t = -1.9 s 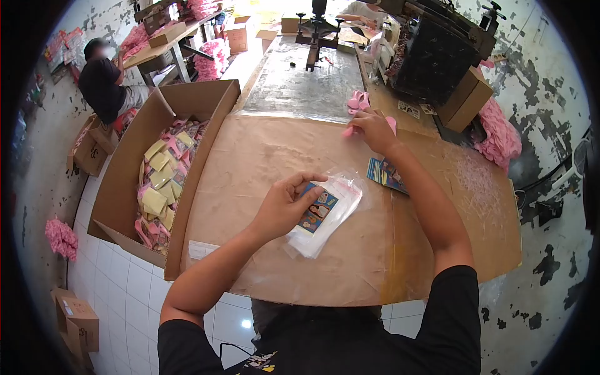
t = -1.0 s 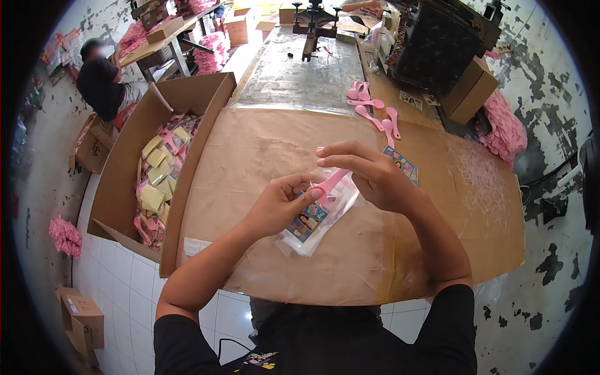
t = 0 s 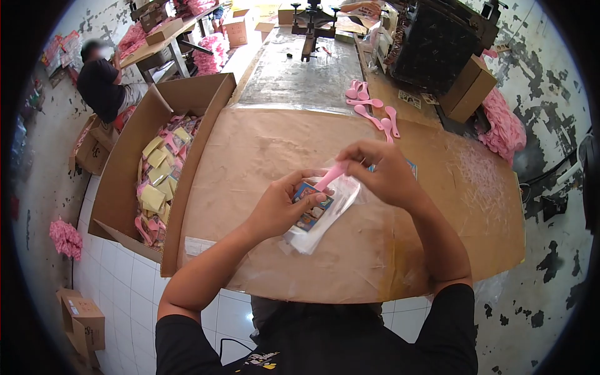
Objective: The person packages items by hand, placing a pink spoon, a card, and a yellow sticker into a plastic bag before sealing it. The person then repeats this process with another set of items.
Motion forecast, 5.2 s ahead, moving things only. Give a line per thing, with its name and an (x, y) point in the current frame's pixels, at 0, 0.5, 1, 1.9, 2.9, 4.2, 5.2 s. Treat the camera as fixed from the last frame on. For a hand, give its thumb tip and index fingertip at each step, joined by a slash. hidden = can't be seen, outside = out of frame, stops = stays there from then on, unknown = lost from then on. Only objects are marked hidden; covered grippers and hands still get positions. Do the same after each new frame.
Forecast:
pink plastic spoon: (330, 176) (338, 171) (338, 178) (338, 191) (349, 208) (342, 204) (349, 223)
blue picture card with yellow back: (312, 205) (310, 209) (322, 198) (348, 171) hidden (324, 220) (325, 239)
clear plastic bag: (314, 202) (313, 205) (324, 194) (347, 168) (346, 198) (326, 212) (328, 230)
left hand: (324, 195)/(324, 177) (322, 195)/(324, 185) (326, 174)/(327, 167) (365, 142)/(360, 140) (329, 203)/(340, 175) (330, 200)/(327, 164) (341, 218)/(341, 172)
right hand: (347, 166)/(342, 160) (363, 140)/(358, 137) (288, 251)/(276, 204) (298, 290)/(265, 242) (361, 195)/(354, 190) (340, 174)/(341, 162) (350, 193)/(350, 182)

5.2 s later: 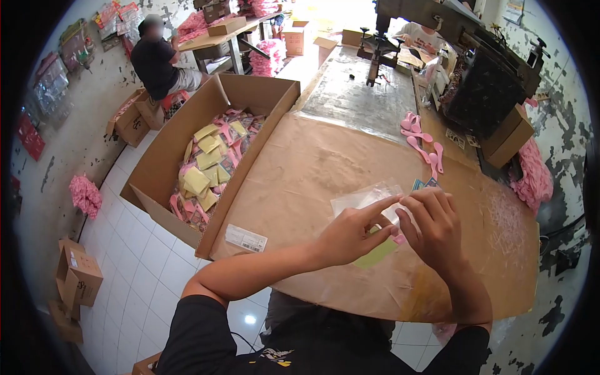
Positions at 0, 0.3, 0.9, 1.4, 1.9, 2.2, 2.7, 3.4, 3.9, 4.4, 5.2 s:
pink plastic spoon: (398, 238) (395, 236) (395, 232) (398, 231) (394, 230) (393, 211) (394, 207) (399, 199) (400, 202) (400, 199) (399, 192)
blue picture card with yellow back: (375, 248) (373, 245) (372, 245) (375, 244) (372, 243) (377, 225) (379, 226) (387, 222) (389, 223) (386, 220) (386, 213)
clear plastic bag: (380, 241) (377, 238) (377, 237) (380, 236) (377, 236) (380, 220) (381, 221) (388, 216) (389, 218) (387, 217) (387, 209)
left hand: (391, 232)/(400, 192) (389, 232)/(397, 189) (387, 223)/(390, 185) (384, 225)/(391, 186) (384, 222)/(389, 189) (382, 204)/(384, 193) (381, 200)/(383, 198) (378, 197)/(381, 191) (378, 200)/(380, 192) (370, 199)/(380, 194) (377, 200)/(379, 179)
right hand: (404, 212)/(408, 202) (403, 205)/(403, 195) (410, 196)/(414, 190) (403, 196)/(406, 189) (411, 187)/(417, 181) (519, 200)/(518, 203) (453, 215)/(455, 197) (400, 204)/(397, 195) (404, 200)/(399, 196) (409, 200)/(403, 198) (399, 212)/(396, 196)

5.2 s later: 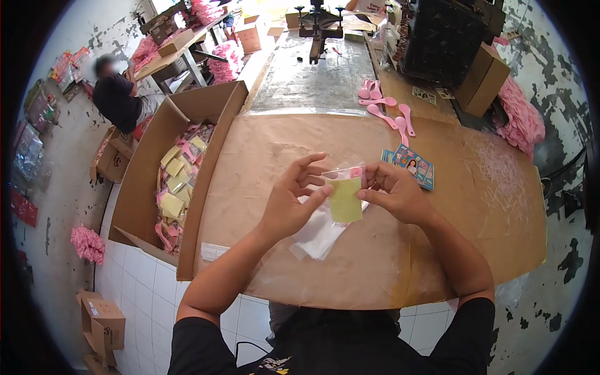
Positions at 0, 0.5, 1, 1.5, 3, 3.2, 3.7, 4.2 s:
blue picture card with yellow back: (345, 200) (182, 109) hidden hidden hidden hidden hidden hidden
clear plastic bag: (345, 195) (182, 109) hidden hidden hidden hidden hidden hidden
blue picture card with yellow back: (414, 167) (414, 167) (414, 167) (410, 168) (381, 185) (349, 212) stops
clear plastic bag: hidden (331, 210) (331, 210) (331, 210) (331, 210) (331, 210) (308, 225) (302, 222)
left hand: (329, 188)/(327, 164) (233, 134)/(240, 119) (345, 215)/(327, 175) (347, 223)/(332, 171) (323, 192)/(318, 189) (320, 193)/(316, 189) (319, 187)/(318, 176) (314, 176)/(315, 169)
right hand: (360, 195)/(355, 178) (411, 156)/(409, 141) (411, 175)/(410, 155) (407, 197)/(405, 149) (387, 182)/(384, 175) (355, 212)/(354, 206) (357, 220)/(349, 210) (359, 219)/(350, 210)

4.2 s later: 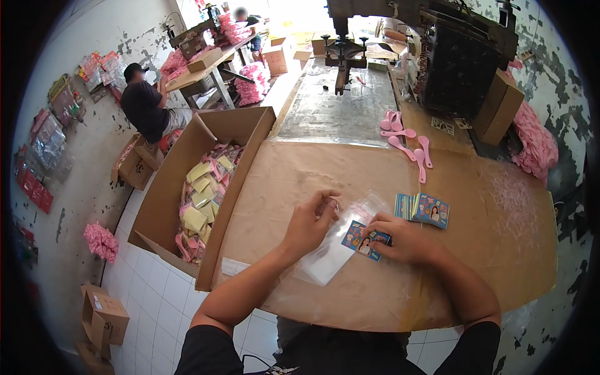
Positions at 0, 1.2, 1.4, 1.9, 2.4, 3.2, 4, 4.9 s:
blue picture card with yellow back: (366, 240) (360, 238) (359, 239) (356, 242) (366, 234) (371, 237) (379, 206) (348, 235)
clear plastic bag: (325, 246) (326, 244) (324, 244) (325, 243) (337, 241) (353, 246) (344, 235) (347, 235)
left hand: (335, 204)/(337, 198) (340, 208)/(339, 194) (345, 213)/(342, 197) (330, 201)/(330, 199) (334, 198)/(336, 197) (358, 226)/(353, 203) (351, 217)/(352, 215) (354, 226)/(358, 209)
right hand: (375, 246)/(367, 238) (370, 246)/(361, 236) (370, 246)/(360, 236) (371, 245)/(360, 237) (378, 239)/(373, 231) (362, 237)/(366, 232) (392, 207)/(385, 189) (412, 176)/(412, 176)

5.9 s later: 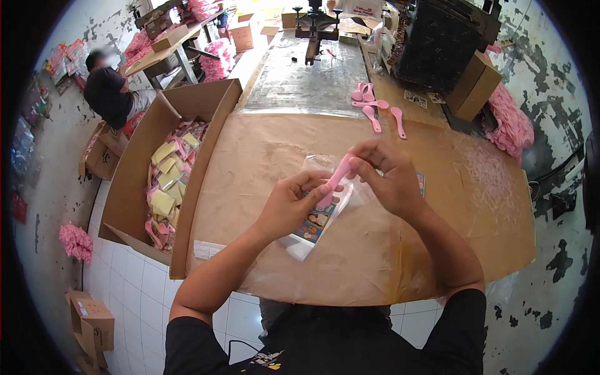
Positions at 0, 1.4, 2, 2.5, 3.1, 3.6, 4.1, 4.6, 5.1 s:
pink plastic spoon: (335, 181) (333, 206) (329, 216) (332, 195) (341, 196) (352, 185) (353, 184) (351, 183) (348, 170)
blue picture card with yellow back: (317, 218) (328, 219) (317, 231) (324, 212) (330, 221) (341, 210) (342, 210) (339, 212) (338, 202)
clear plastic bag: (319, 213) (328, 209) (319, 224) (325, 205) (330, 214) (341, 204) (341, 205) (340, 206) (337, 196)
left hand: (329, 186)/(336, 177) (326, 200)/(329, 166) (323, 199)/(325, 170) (319, 181)/(326, 177) (321, 181)/(327, 179) (326, 187)/(328, 180) (319, 188)/(326, 180) (322, 186)/(326, 180) (326, 191)/(326, 174)
right hand: (354, 165)/(347, 155) (342, 180)/(341, 167) (328, 185)/(329, 173) (486, 153)/(482, 144) (343, 199)/(338, 188) (356, 183)/(352, 177) (363, 182)/(355, 180) (357, 185)/(352, 172) (354, 190)/(348, 158)

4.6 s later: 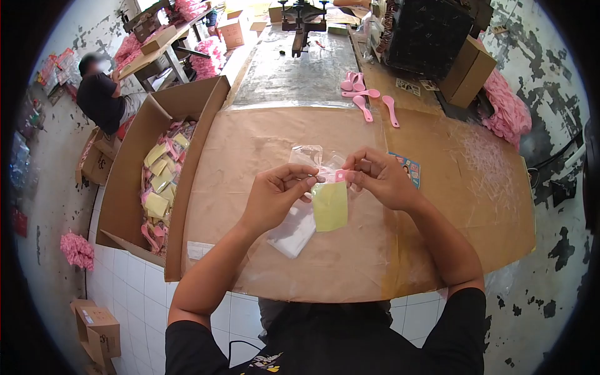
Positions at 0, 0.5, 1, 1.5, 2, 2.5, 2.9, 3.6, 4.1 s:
pink plastic spoon: (339, 176) (335, 162) hidden hidden hidden hidden hidden hidden hidden
pink plastic spoon: (391, 110) (391, 110) (391, 110) (391, 110) (391, 110) (391, 110) (391, 110) (349, 151) (343, 170)
blue picture card with yellow back: (409, 170) (409, 170) (403, 169) (395, 145) (357, 171) (338, 183) (316, 208) (306, 196) (311, 206)
clear plastic bag: (292, 230) (292, 230) (292, 230) (300, 209) (305, 211) (306, 217) (310, 211) (304, 196) (308, 205)
left hand: (311, 180)/(315, 173) (314, 185)/(314, 167) (301, 173)/(288, 154) (303, 173)/(302, 154) (318, 186)/(320, 186) (324, 193)/(326, 186) (320, 192)/(320, 186) (308, 175)/(311, 170) (316, 184)/(323, 179)
right hand: (347, 178)/(341, 164) (344, 183)/(336, 150) (404, 165)/(404, 152) (400, 149)/(400, 139) (361, 169)/(355, 150) (353, 179)/(348, 160) (343, 176)/(339, 171) (367, 143)/(361, 140) (357, 154)/(351, 151)

